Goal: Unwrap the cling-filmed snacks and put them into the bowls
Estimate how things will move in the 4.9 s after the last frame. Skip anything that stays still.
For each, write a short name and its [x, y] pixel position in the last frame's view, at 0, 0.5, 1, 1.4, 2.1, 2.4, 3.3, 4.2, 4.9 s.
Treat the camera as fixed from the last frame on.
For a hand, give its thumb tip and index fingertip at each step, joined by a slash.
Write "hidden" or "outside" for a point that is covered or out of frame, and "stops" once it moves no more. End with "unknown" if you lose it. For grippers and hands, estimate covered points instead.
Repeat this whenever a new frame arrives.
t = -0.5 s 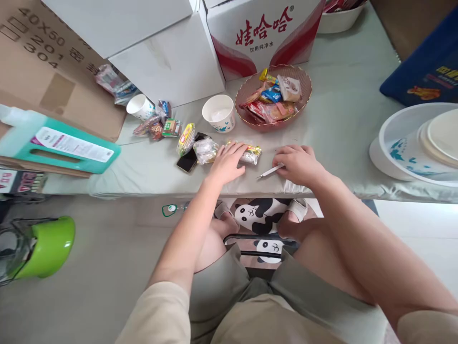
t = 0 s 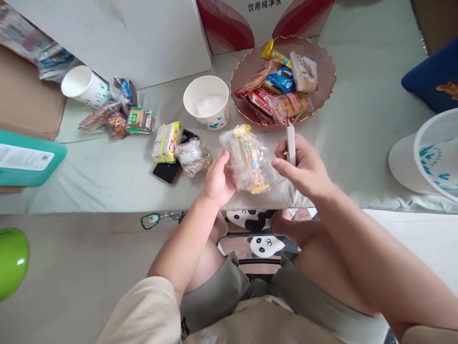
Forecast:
white and yellow snack bar bundle: [248, 161] [245, 151] [227, 138] [227, 149] [243, 165] [256, 182] [244, 168] [249, 164] [312, 152]
white utility knife: [291, 145] [263, 171] [259, 190] [292, 161] [294, 167] stops
clear cling film sheet: [248, 161] [242, 152] [228, 140] [230, 150] [245, 188] [250, 199] [250, 152] [206, 184] [213, 197]
left hand: [229, 147]/[241, 145] [233, 150]/[236, 141] [217, 142]/[217, 122] [216, 151]/[222, 129] [235, 159]/[241, 138] [258, 194]/[259, 155] [251, 187]/[244, 183] [162, 162]/[158, 179] [175, 178]/[170, 183]
right hand: [267, 162]/[281, 157] [265, 169]/[262, 177] [255, 189]/[261, 200] [282, 163]/[283, 158] [266, 185]/[268, 182] [291, 154]/[290, 158] [271, 142]/[274, 141] [252, 181]/[246, 155] [291, 163]/[296, 140]

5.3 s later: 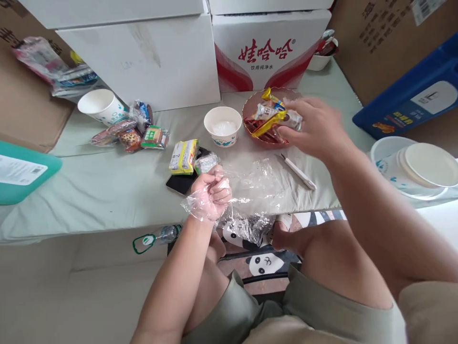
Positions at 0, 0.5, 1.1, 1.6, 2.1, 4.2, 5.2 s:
clear cling film sheet: [243, 196] [236, 215] [257, 182] [265, 176] [261, 180] [253, 209] [265, 167]
left hand: [217, 179]/[212, 182] [218, 178]/[211, 186] [188, 159]/[212, 166] [219, 165]/[217, 176] [186, 154]/[196, 181] [222, 215]/[225, 194] [244, 181]/[243, 180]
right hand: [278, 133]/[278, 115] [261, 180]/[250, 166] [303, 151]/[289, 170] [322, 135]/[305, 156] [308, 150]/[306, 136] unknown

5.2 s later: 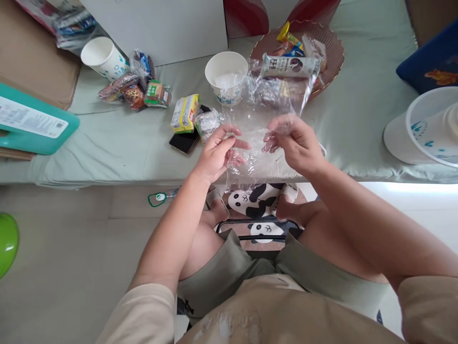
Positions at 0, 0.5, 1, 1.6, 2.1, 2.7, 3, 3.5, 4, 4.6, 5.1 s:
green and yellow snack bundle: [209, 124] [209, 124] [209, 124] [209, 124] [209, 124] [209, 124] [209, 124] [209, 124] [209, 124] [221, 131] [238, 121]
clear cling film sheet: [263, 119] [255, 152] [250, 135] [260, 140] [255, 145] [263, 149] [257, 148] [223, 68] [222, 87] [224, 79] [224, 79]
clear cling film sheet: hidden hidden hidden hidden hidden hidden hidden hidden hidden [220, 130] [239, 118]
left hand: [240, 137]/[239, 137] [229, 128]/[241, 134] [240, 143]/[227, 110] [249, 140]/[242, 138] [243, 148]/[238, 136] [265, 153]/[266, 141] [249, 144]/[255, 130] [206, 121]/[211, 138] [170, 112]/[182, 135] [187, 112]/[194, 132] [247, 128]/[234, 119]
right hand: [268, 131]/[266, 131] [278, 142]/[265, 145] [258, 142]/[268, 109] [266, 133]/[269, 130] [274, 133]/[272, 143] [257, 152]/[255, 156] [260, 146]/[266, 135] [228, 68]/[220, 69] [212, 89]/[216, 87] [231, 144]/[215, 123] [284, 129]/[284, 122]

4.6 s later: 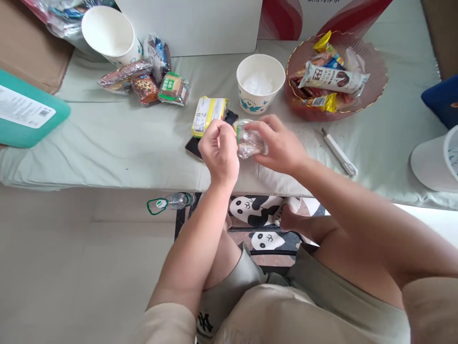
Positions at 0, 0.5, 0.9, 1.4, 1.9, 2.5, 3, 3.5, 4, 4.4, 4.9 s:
green and yellow snack bundle: [250, 139] [278, 132] [280, 134] [293, 138] [265, 123] [287, 146] [279, 142] [289, 139] [300, 152] [299, 150] [300, 143]
white utility knife: [339, 153] [339, 153] [325, 147] [319, 152] [306, 157] [321, 152] [335, 147] stops
clear cling film sheet: [250, 139] [281, 129] [284, 133] [299, 136] [269, 122] [292, 146] [284, 157] [288, 169] [284, 182] [284, 178] [289, 173]
left hand: [231, 118]/[234, 141] [295, 142]/[270, 129] [289, 133]/[268, 124] [298, 143]/[282, 132] [266, 119]/[258, 117] [287, 134]/[278, 137] [269, 125]/[265, 135] [284, 135]/[272, 138] [314, 157]/[290, 149] [304, 156]/[285, 149] [298, 142]/[280, 143]
right hand: [260, 155]/[246, 130] [327, 146]/[325, 138] [325, 157]/[325, 158] [308, 152]/[307, 167] [299, 162]/[304, 174] [304, 161]/[303, 138] [292, 209]/[284, 210] [303, 172]/[301, 177] [307, 156]/[314, 150] [327, 135]/[329, 136] [317, 136]/[324, 139]

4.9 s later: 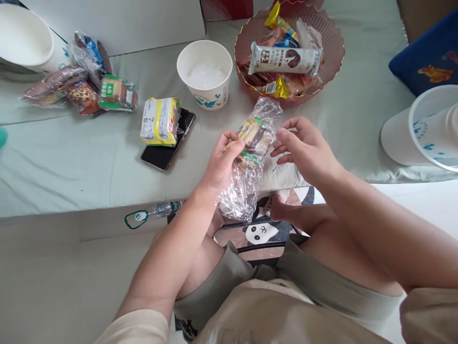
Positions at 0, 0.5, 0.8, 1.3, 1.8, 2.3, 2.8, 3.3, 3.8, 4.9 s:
green and yellow snack bundle: [253, 140] [252, 138] [256, 142] [257, 145] [256, 143] [253, 145] [252, 149] [250, 151] [251, 155] [322, 109]
clear cling film sheet: [246, 174] [248, 174] [248, 173] [263, 170] [258, 174] [250, 172] [245, 174] [239, 154] [228, 145] [245, 153]
left hand: [247, 140]/[235, 142] [245, 140]/[228, 141] [248, 143]/[232, 143] [248, 152]/[238, 145] [247, 160]/[246, 159] [230, 139]/[222, 137] [218, 165]/[230, 153] [208, 149]/[213, 140] [234, 154]/[240, 141] [222, 171]/[227, 138]
right hand: [272, 129]/[282, 131] [287, 130]/[288, 124] [281, 136]/[280, 127] [294, 142]/[279, 134] [284, 153]/[272, 148] [286, 154]/[256, 158] [265, 171]/[259, 176] [265, 175]/[237, 147] [264, 173]/[233, 144] [309, 125]/[318, 91]

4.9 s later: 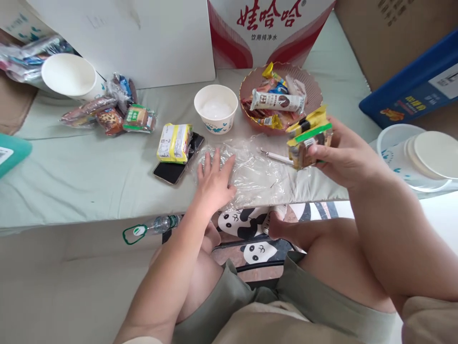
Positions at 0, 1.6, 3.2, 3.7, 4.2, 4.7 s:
green and yellow snack bundle: [310, 139] [272, 82] stops
clear cling film sheet: [247, 172] [247, 172] [250, 185] [241, 178] [234, 191] [217, 227]
left hand: [227, 186]/[232, 157] [229, 192]/[234, 163] [222, 152]/[217, 164] [167, 140]/[176, 152] [144, 144]/[160, 156] [111, 155]/[145, 178]
right hand: [300, 151]/[305, 126] [285, 57]/[280, 65] [274, 204]/[254, 184] [275, 188]/[268, 173] [274, 208]/[265, 215] [252, 194]/[253, 163]

